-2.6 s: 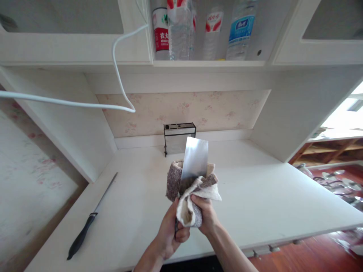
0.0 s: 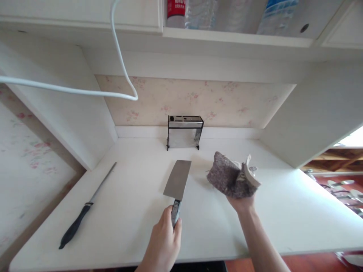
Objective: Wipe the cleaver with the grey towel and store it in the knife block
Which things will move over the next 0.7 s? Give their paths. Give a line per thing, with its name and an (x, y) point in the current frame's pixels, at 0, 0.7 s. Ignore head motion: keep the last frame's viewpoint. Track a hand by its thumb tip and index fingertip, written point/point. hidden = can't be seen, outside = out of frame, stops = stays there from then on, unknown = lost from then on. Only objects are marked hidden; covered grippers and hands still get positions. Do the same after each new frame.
steel cleaver: (178, 185) (190, 182)
left hand: (179, 219)/(177, 210) (193, 210)/(190, 207)

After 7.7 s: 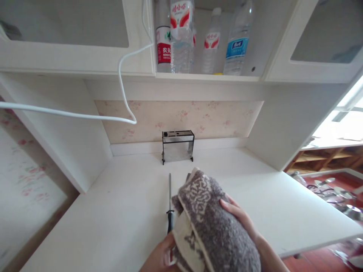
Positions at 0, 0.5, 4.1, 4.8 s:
grey patterned towel: (213, 225) (233, 210) (227, 205) (227, 205)
black-handled honing steel: (170, 211) (170, 211) (167, 199) (165, 112)
left hand: (183, 251)/(185, 237) (169, 227)/(170, 224) (163, 223)/(170, 214) (157, 100)/(156, 100)
right hand: (220, 199)/(209, 187) (244, 199)/(244, 194) (205, 160)/(204, 161) (212, 176)/(210, 180)

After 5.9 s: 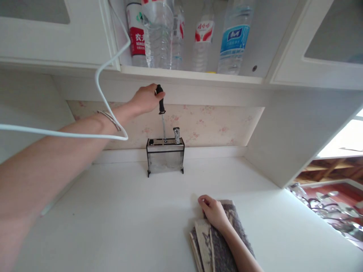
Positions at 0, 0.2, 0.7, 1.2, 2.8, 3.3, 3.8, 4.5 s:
grey patterned towel: (218, 242) (218, 242) (218, 242) (218, 242) (218, 242) (218, 242) (218, 242) (246, 239)
black-handled honing steel: (162, 113) (166, 111) (167, 135) (166, 140) (214, 143) stops
black-framed knife block: (166, 156) (166, 156) (166, 156) (166, 156) hidden (209, 156) (212, 156) (208, 162)
left hand: (164, 95)/(160, 96) (169, 93)/(166, 95) (168, 122)/(168, 121) (168, 129)/(168, 128) unknown

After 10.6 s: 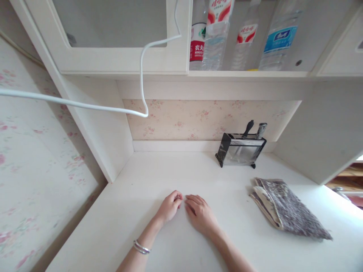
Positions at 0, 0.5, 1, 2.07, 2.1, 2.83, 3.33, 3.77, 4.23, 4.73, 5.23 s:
black-handled honing steel: (245, 134) (245, 134) (245, 134) (245, 134) (245, 134) (245, 134) (245, 134) (245, 134) (196, 132) (194, 116) (185, 102)
black-framed knife block: (240, 150) (240, 150) (240, 150) (243, 151) (242, 149) (207, 142) (194, 147) stops
right hand: (189, 206)/(183, 202) (190, 206)/(184, 202) (206, 198)/(202, 199) (260, 143)/(258, 144) (259, 143)/(258, 144) (217, 143)/(217, 138) (207, 146)/(207, 140) (208, 187)/(205, 187) (211, 187)/(207, 187) stops

